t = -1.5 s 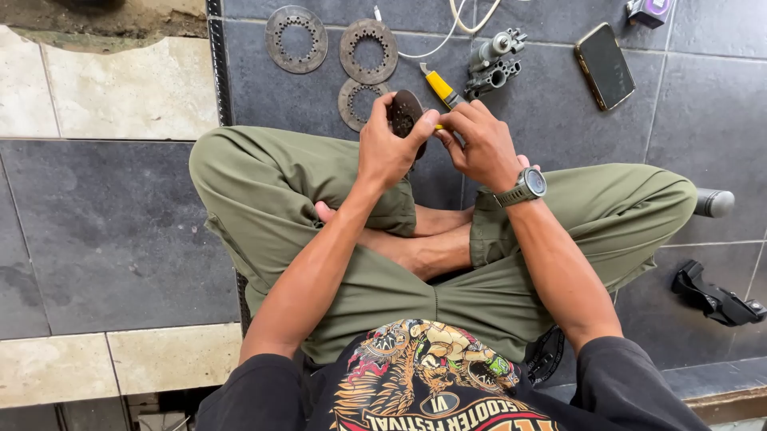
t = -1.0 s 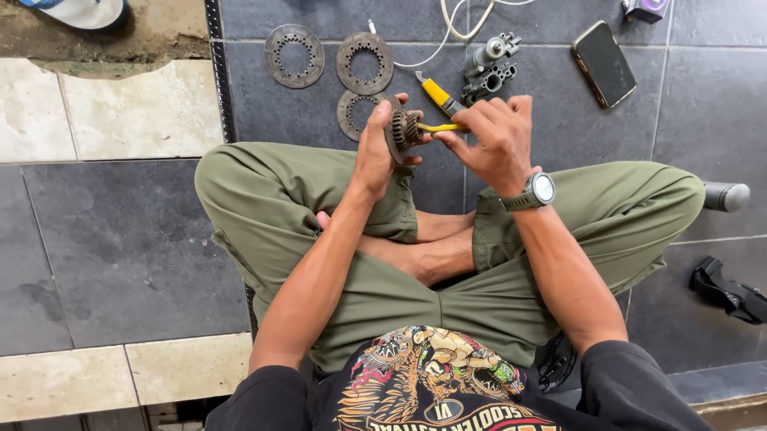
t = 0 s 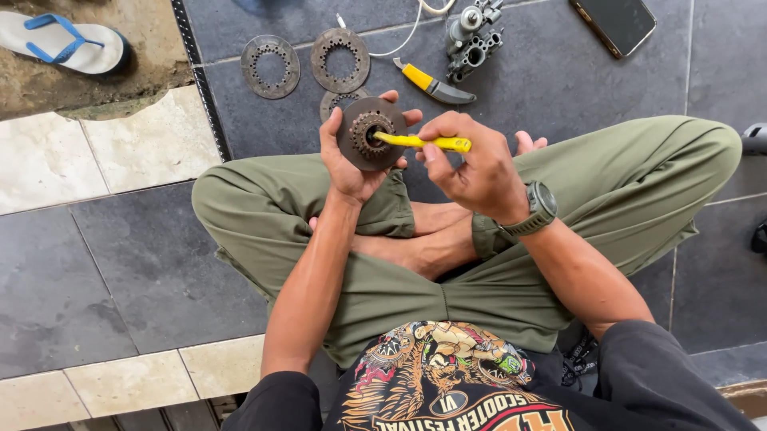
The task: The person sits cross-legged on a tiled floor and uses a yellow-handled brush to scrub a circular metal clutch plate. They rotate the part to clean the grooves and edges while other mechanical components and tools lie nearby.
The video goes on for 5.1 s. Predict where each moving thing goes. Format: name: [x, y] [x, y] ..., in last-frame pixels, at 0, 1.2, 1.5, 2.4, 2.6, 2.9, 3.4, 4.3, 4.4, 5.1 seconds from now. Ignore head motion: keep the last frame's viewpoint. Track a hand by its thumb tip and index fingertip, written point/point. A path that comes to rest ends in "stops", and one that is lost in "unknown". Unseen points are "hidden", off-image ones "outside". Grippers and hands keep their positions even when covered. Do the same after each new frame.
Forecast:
round metal clutch plate with gear hub: [372, 133] [379, 145] [380, 146] [374, 138] [376, 139] [378, 141] [374, 138] [372, 130] [371, 129] [384, 135]
yellow-handled wire brush: [419, 141] [424, 174] [424, 181] [423, 175] [431, 178] [433, 178] [491, 164] [443, 157] [442, 158] [449, 141]
left hand: [334, 110]/[394, 93] [343, 128]/[409, 109] [347, 132]/[410, 109] [338, 133]/[395, 97] [338, 135]/[390, 94] [345, 134]/[388, 91] [334, 132]/[381, 92] [355, 127]/[379, 83] [351, 123]/[377, 85] [365, 132]/[389, 91]
right hand: [427, 146]/[424, 136] [429, 185]/[414, 175] [423, 191]/[411, 181] [433, 190]/[419, 175] [441, 196]/[424, 180] [440, 195]/[426, 182] [510, 176]/[501, 162] [449, 153]/[461, 156] [449, 152]/[459, 152] [454, 126]/[458, 117]

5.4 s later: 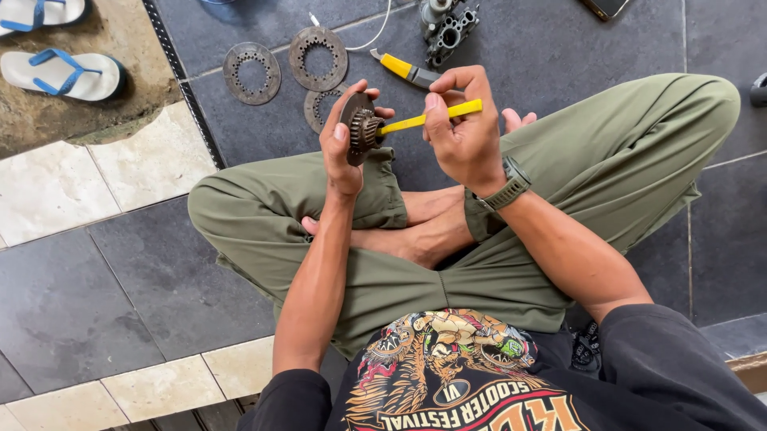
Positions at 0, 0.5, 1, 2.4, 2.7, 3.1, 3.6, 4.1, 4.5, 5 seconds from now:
round metal clutch plate with gear hub: [361, 128] [361, 129] [353, 126] [346, 124] [354, 125] [352, 124] stops
yellow-handled wire brush: [427, 119] [426, 114] [427, 112] [424, 108] [428, 110] [425, 107] [413, 128] [451, 87] [430, 104] [447, 84]
left hand: [343, 125]/[363, 86] [342, 126]/[362, 86] [334, 125]/[355, 81] [326, 126]/[336, 80] [336, 128]/[344, 82] [333, 127]/[341, 81] [330, 126]/[339, 82] [336, 119]/[340, 82] [341, 119]/[345, 84] [343, 125]/[340, 84]
right hand: [433, 96]/[439, 90] [432, 89]/[432, 85] [437, 85]/[439, 80] [438, 80]/[438, 74] [433, 85]/[433, 81] [430, 83]/[431, 81] [410, 117]/[408, 111] [458, 67]/[469, 76] [428, 92]/[432, 100] [450, 73]/[448, 79]

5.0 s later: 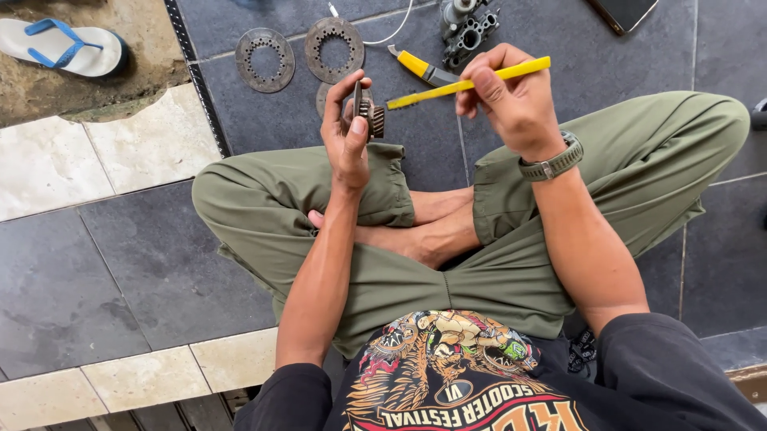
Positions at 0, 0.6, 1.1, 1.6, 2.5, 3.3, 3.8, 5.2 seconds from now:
yellow-handled wire brush: [469, 84] [462, 90] [465, 98] [452, 99] [480, 77] [472, 79] [453, 92] [461, 87]
left hand: [361, 118]/[360, 77] [375, 129]/[373, 84] [372, 128]/[371, 82] [376, 128]/[370, 82] [372, 129]/[366, 82] [371, 115]/[372, 81] [372, 106]/[373, 80] [365, 102]/[369, 82]
right hand: [474, 74]/[470, 79] [437, 96]/[435, 100] [437, 111]/[434, 110] [421, 112]/[422, 116] [450, 81]/[446, 88] [445, 84]/[441, 87] [425, 101]/[423, 103] [432, 98]/[431, 100]

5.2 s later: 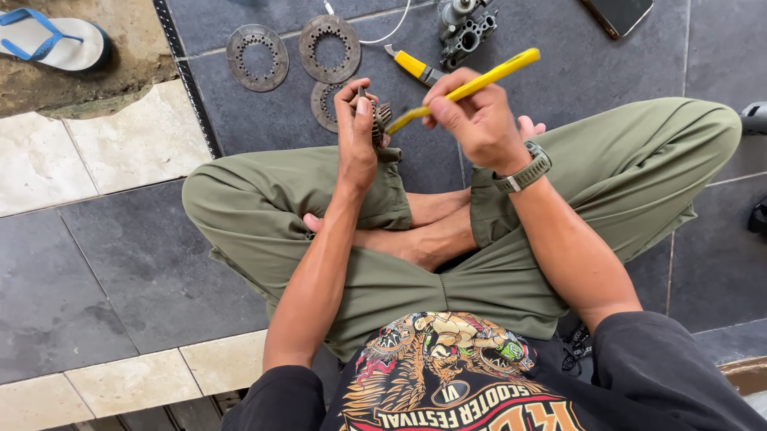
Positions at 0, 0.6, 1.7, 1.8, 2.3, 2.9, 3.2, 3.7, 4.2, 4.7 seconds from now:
yellow-handled wire brush: [463, 91] [469, 81] [460, 89] [449, 101] [458, 88] [463, 85] [470, 78] [465, 87] [450, 89] [462, 77]
left hand: [363, 104]/[367, 83] [364, 100]/[370, 92] [360, 93]/[366, 102] [361, 94]/[370, 104] [359, 94]/[363, 107] [360, 93]/[363, 106] [360, 91]/[362, 108] [365, 92]/[369, 99] [369, 94]/[371, 100] [366, 94]/[364, 100]
right hand: [433, 102]/[431, 103] [437, 89]/[433, 88] [429, 101]/[429, 103] [418, 114]/[419, 118] [425, 101]/[425, 101] [434, 96]/[431, 98] [438, 84]/[435, 85] [440, 99]/[438, 99] [426, 101]/[427, 101] [436, 82]/[435, 83]

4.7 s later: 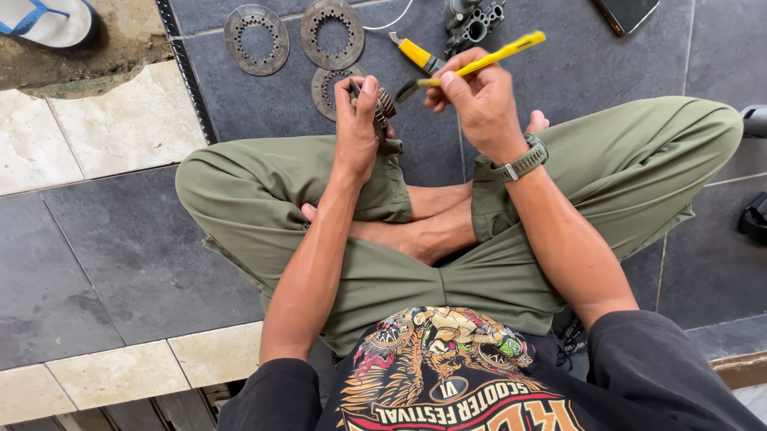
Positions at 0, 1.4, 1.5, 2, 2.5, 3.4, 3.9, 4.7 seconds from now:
yellow-handled wire brush: [470, 68] [461, 71] [475, 65] [456, 79] [456, 74] [479, 64] [453, 83] [454, 81]
right hand: [444, 73]/[442, 74] [436, 81]/[434, 80] [448, 70]/[447, 73] [429, 90]/[429, 92] [428, 85]/[433, 83] [452, 68]/[451, 71] [425, 96]/[426, 98] [427, 93]/[428, 94]

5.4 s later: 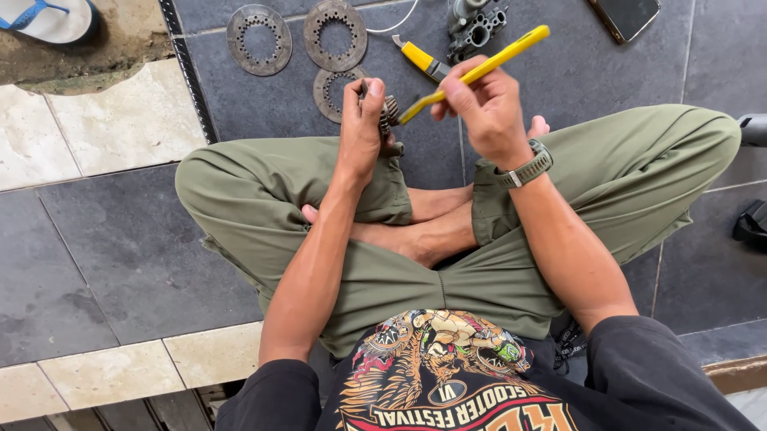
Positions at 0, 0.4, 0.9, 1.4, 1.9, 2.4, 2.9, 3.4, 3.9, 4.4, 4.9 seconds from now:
yellow-handled wire brush: [473, 74] [468, 77] [457, 84] [482, 67] [479, 70] [459, 84] [468, 74] [478, 69] [460, 84] [457, 84] [472, 72]
left hand: [378, 83]/[379, 90] [364, 79]/[387, 95] [365, 78]/[389, 96] [362, 76]/[383, 94] stops
right hand: [445, 82]/[444, 87] [444, 86]/[440, 91] [430, 97]/[428, 100] [455, 71]/[453, 72] [449, 79]/[447, 82] [430, 98]/[427, 99] [441, 84]/[440, 84] [451, 76]/[450, 79] [433, 95]/[432, 98] [428, 97]/[428, 96] [442, 79]/[439, 82]

